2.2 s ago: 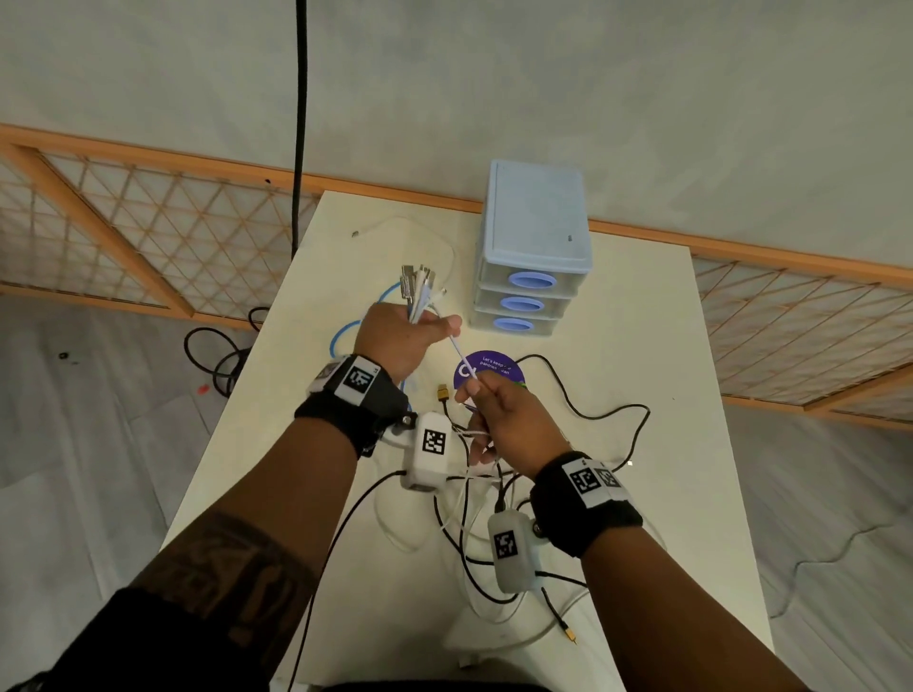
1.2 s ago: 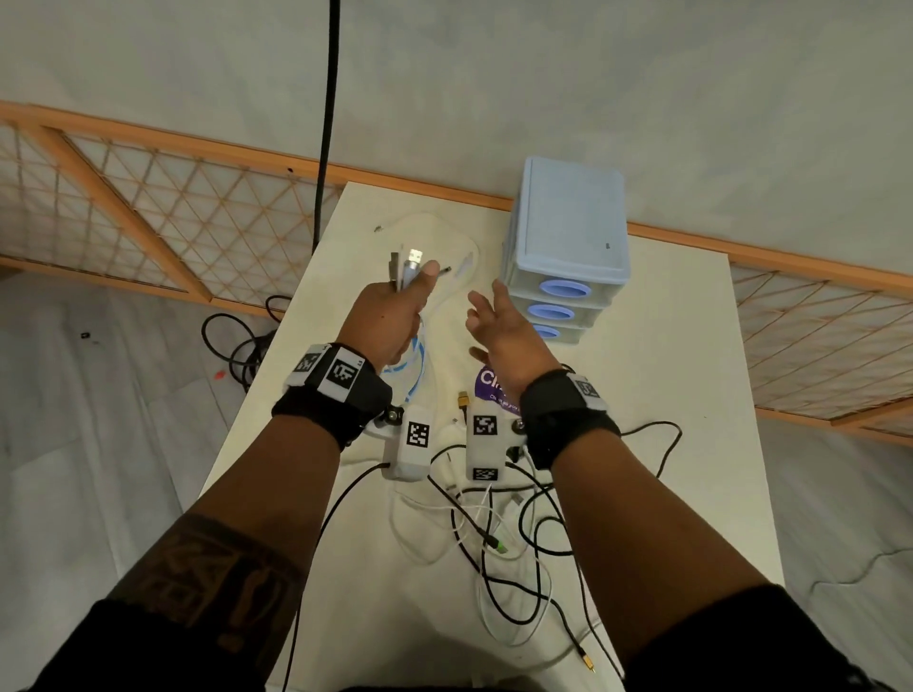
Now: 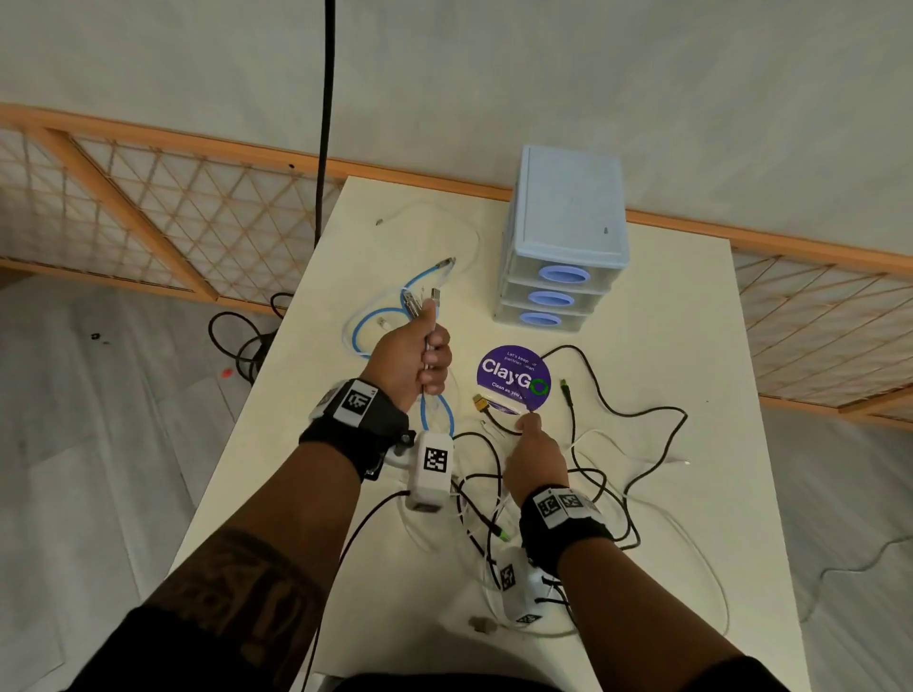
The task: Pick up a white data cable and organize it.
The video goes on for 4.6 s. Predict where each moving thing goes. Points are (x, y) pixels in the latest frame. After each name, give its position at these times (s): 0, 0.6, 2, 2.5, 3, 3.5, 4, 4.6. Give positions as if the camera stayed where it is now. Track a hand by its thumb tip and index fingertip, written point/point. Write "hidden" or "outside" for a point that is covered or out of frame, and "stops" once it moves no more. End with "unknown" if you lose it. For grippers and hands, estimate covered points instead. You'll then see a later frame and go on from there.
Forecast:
bundle of blue and white cables: (422, 321) (452, 335) (398, 276) (454, 350) (423, 295) (437, 291) (402, 256) (411, 284)
thin white data cable: (511, 464) (484, 368) (461, 399) (484, 367) (465, 343) (465, 339) (465, 309) (446, 336)
left hand: (428, 297)/(431, 345) (487, 328)/(469, 356) (415, 262)/(426, 278) (489, 346)/(461, 394) (455, 284)/(443, 320) (474, 291)/(451, 318) (416, 240)/(411, 290) (431, 279)/(404, 312)
right hand: (524, 459)/(521, 426) (489, 361)/(480, 384) (463, 400)/(461, 439) (501, 357)/(490, 379) (481, 366)/(469, 397) (479, 361)/(462, 383) (502, 354)/(481, 361) (514, 296)/(500, 250)

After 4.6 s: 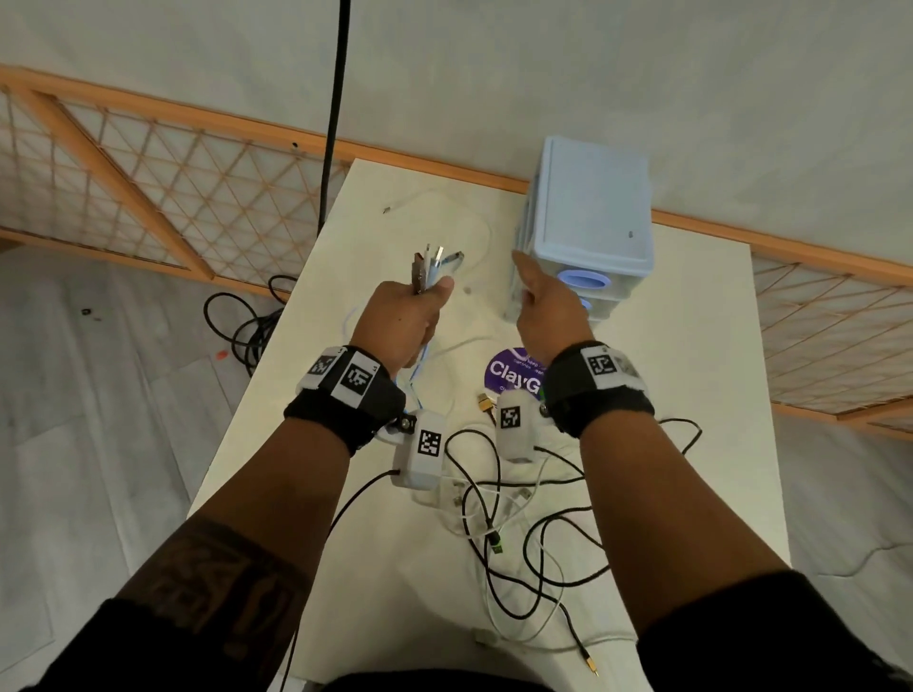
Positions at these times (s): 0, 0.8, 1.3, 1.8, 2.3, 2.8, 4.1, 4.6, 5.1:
bundle of blue and white cables: (425, 287) (423, 329) (429, 353) (428, 321) (402, 334) (397, 345) (467, 338) (436, 295) (469, 354)
thin white data cable: (459, 344) (459, 382) (460, 314) (476, 329) (467, 341) (457, 341) hidden hidden hidden
long white data cable with grey plug: (606, 639) (606, 639) (606, 639) (606, 639) (606, 639) (696, 582) (773, 675) (776, 678) (755, 647)
left hand: (446, 282)/(417, 318) (451, 314)/(438, 363) (445, 352)/(432, 392) (454, 306)/(419, 345) (429, 317)/(395, 359) (424, 332)/(392, 374) (484, 343)/(492, 373) (451, 289)/(460, 323) (495, 361)/(463, 390)
right hand: (530, 301)/(517, 251) (471, 341)/(435, 363) (451, 272)/(434, 277) (508, 402)/(491, 409) (474, 477)/(476, 476) (430, 471)/(452, 460) (484, 370)/(491, 359) (468, 396)/(479, 447) (497, 381)/(479, 400)

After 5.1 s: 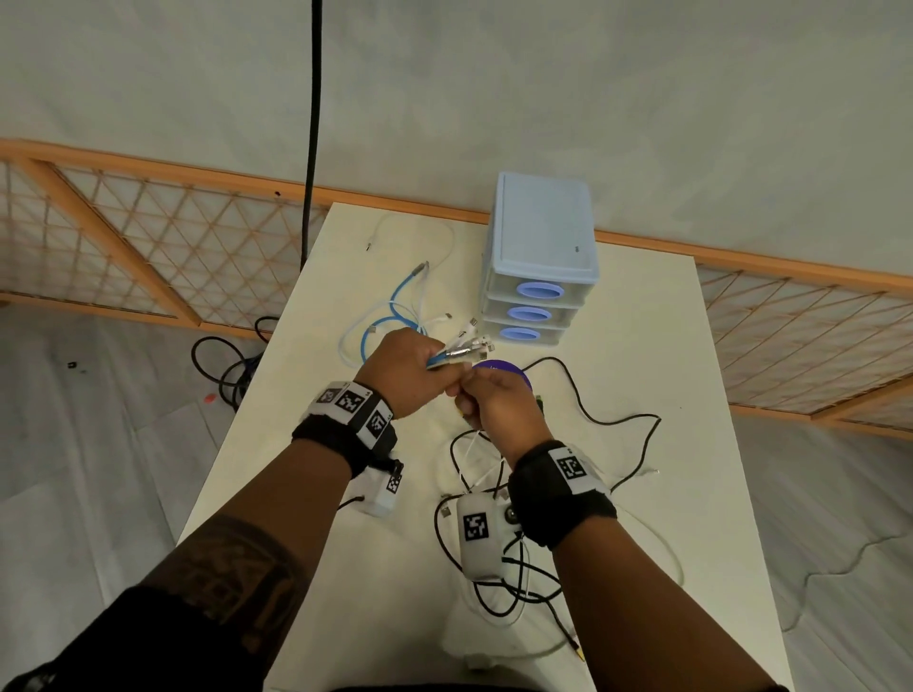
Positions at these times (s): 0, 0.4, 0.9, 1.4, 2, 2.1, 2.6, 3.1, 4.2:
bundle of blue and white cables: (439, 358) (448, 364) (403, 306) (400, 303) (398, 298) (424, 326) (396, 291) (392, 292) (406, 303)
long white data cable with grey plug: (659, 539) (655, 536) (454, 354) (452, 352) (451, 351) (458, 361) (447, 352) stops
left hand: (464, 364)/(435, 390) (466, 362)/(426, 382) (435, 299)/(401, 338) (442, 298)/(421, 327) (448, 297)/(424, 333) (477, 331)/(433, 356) (439, 288)/(419, 319) (435, 285)/(422, 309) (440, 309)/(428, 325)
right hand: (467, 382)/(450, 398) (466, 378)/(458, 400) (468, 386)/(449, 399) (467, 389)/(450, 410) (465, 392)/(462, 421) (466, 381)/(458, 407) (466, 394)/(464, 429) stops

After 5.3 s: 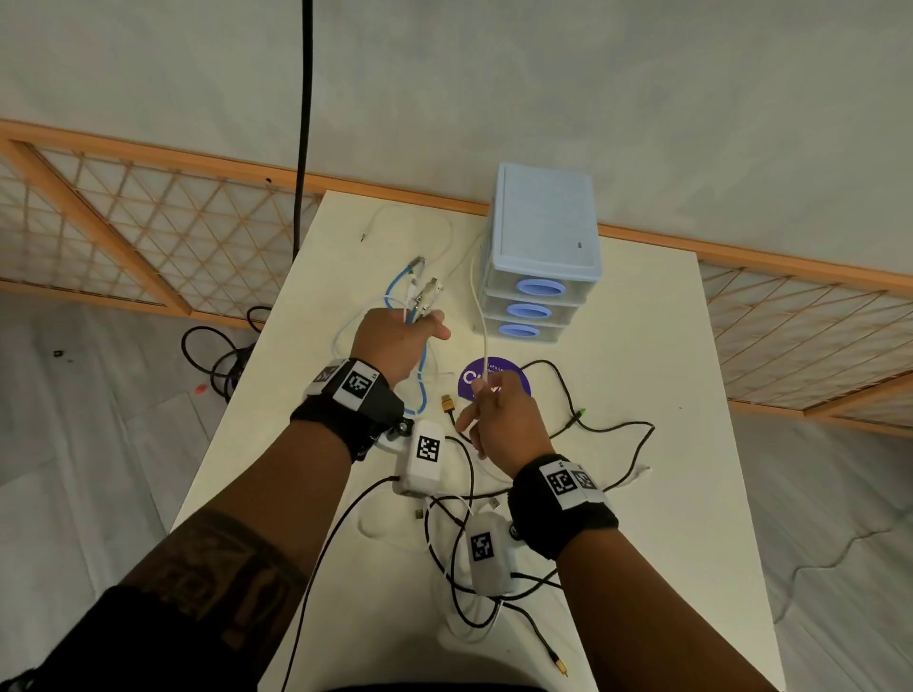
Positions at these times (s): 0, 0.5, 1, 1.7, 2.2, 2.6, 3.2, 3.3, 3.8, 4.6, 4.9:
bundle of blue and white cables: (417, 311) (387, 306) (387, 296) (387, 318) (407, 327) (425, 338) (443, 346) (444, 345) (457, 349) (422, 299) (432, 322)
long white data cable with grey plug: (479, 311) (444, 259) (418, 225) (416, 222) (424, 224) (423, 233) (423, 231) (422, 230) (420, 228) (420, 222) (421, 218)
thin white data cable: (628, 481) (628, 481) (628, 481) (628, 481) (582, 472) (500, 476) (499, 404) (492, 402) (484, 387) (477, 404) (484, 388)
left hand: (440, 313)/(443, 337) (405, 302)/(406, 337) (385, 289)/(397, 321) (356, 281)/(392, 344) (382, 290)/(413, 354) (413, 302)/(426, 364) (481, 342)/(450, 383) (485, 348)/(453, 385) (496, 357)/(477, 385) (430, 295)/(441, 323) (465, 319)/(429, 351)
right hand: (477, 398)/(474, 389) (477, 348)/(483, 301) (515, 445)/(497, 443) (438, 454)/(426, 443) (461, 447)/(479, 464) (493, 437)/(485, 452) (466, 384)/(441, 405) (460, 381)/(440, 412) (476, 394)/(465, 389) (471, 413)/(482, 459) (493, 388)/(489, 420)

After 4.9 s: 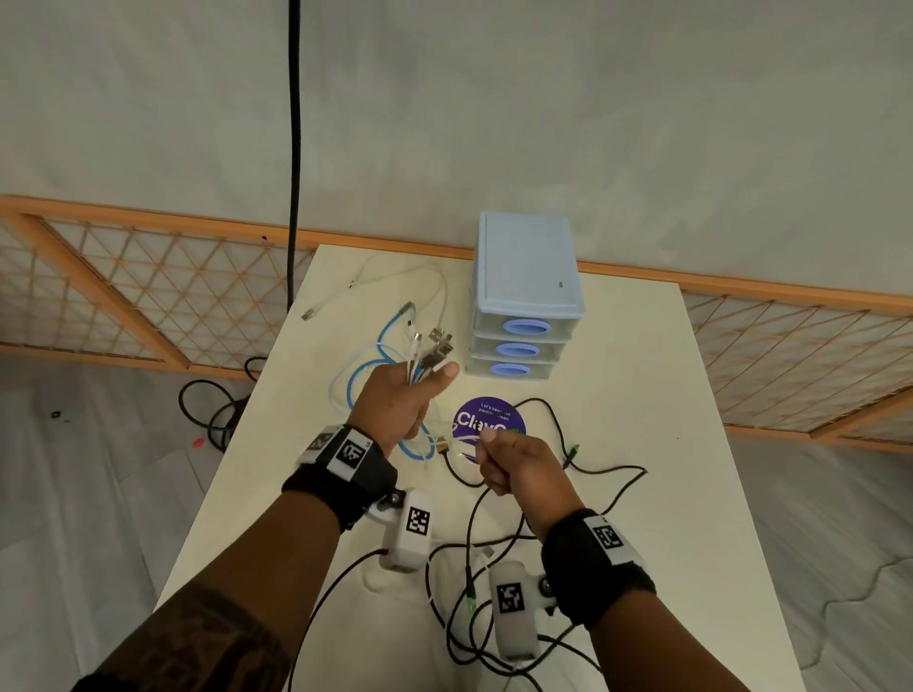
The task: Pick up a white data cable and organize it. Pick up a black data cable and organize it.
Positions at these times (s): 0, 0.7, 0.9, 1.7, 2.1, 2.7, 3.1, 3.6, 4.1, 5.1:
bundle of blue and white cables: (419, 368) (438, 380) (402, 343) (433, 373) (404, 343) (380, 343) (378, 353) (383, 354) (381, 350) (422, 370)
long white data cable with grey plug: (404, 270) (402, 275) (399, 275) (407, 280) (404, 281) (399, 278) (399, 277) (399, 282) (398, 285) (409, 290)
thin white data cable: (459, 435) (471, 403) (443, 388) (462, 409) (446, 399) (446, 464) (440, 409) (427, 420) (422, 424) hidden
black data cable with green plugs: (492, 542) (492, 542) (492, 542) (492, 542) (492, 542) (492, 542) (492, 542) (492, 542) (530, 537) (490, 507)
left hand: (452, 363)/(418, 397) (470, 385)/(430, 415) (430, 331)/(410, 374) (463, 372)/(463, 383) (435, 336)/(427, 360) (404, 335)/(381, 367) (400, 343)/(387, 381) (407, 318)/(389, 389) (417, 323)/(375, 377) (470, 360)/(438, 391)
right hand: (484, 430)/(481, 463) (479, 423)/(469, 414) (467, 429)/(454, 457) (469, 418)/(448, 437) (465, 447)/(453, 471) (484, 484)/(485, 508) (470, 424)/(465, 399) (514, 502)/(491, 504) (545, 488)/(551, 507) (473, 428)/(473, 432)

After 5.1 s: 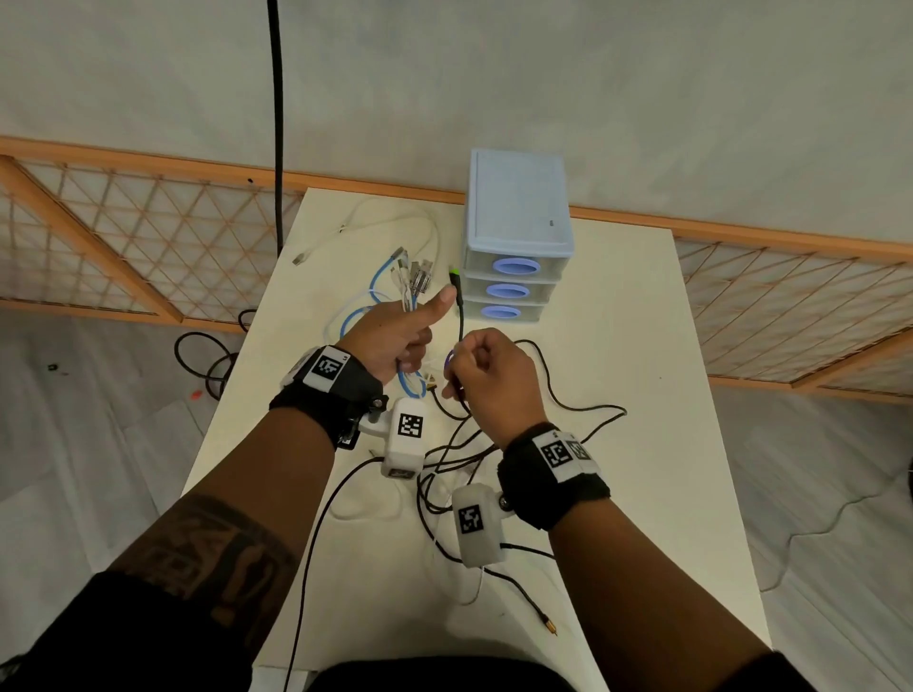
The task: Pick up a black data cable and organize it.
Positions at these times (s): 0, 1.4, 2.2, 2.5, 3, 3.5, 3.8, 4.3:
bundle of blue and white cables: (411, 300) (432, 325) (376, 273) (414, 309) (411, 301) (389, 284) (402, 302) (374, 288)
black data cable with green plugs: (461, 357) (432, 399) (389, 303) (404, 310) (403, 328) (393, 315) (400, 313) (390, 304)
left hand: (458, 288)/(428, 322) (462, 329)/(433, 371) (410, 271)/(410, 285) (452, 324)/(432, 343) (445, 322)/(429, 333) (425, 292)/(400, 311) (441, 299)/(431, 337) (408, 275)/(404, 315)
right hand: (461, 357)/(461, 360) (470, 327)/(456, 353) (437, 342)/(422, 368) (447, 337)/(432, 363) (434, 344)/(425, 374) (440, 348)/(431, 376) (447, 346)/(435, 371) (453, 355)/(440, 380)

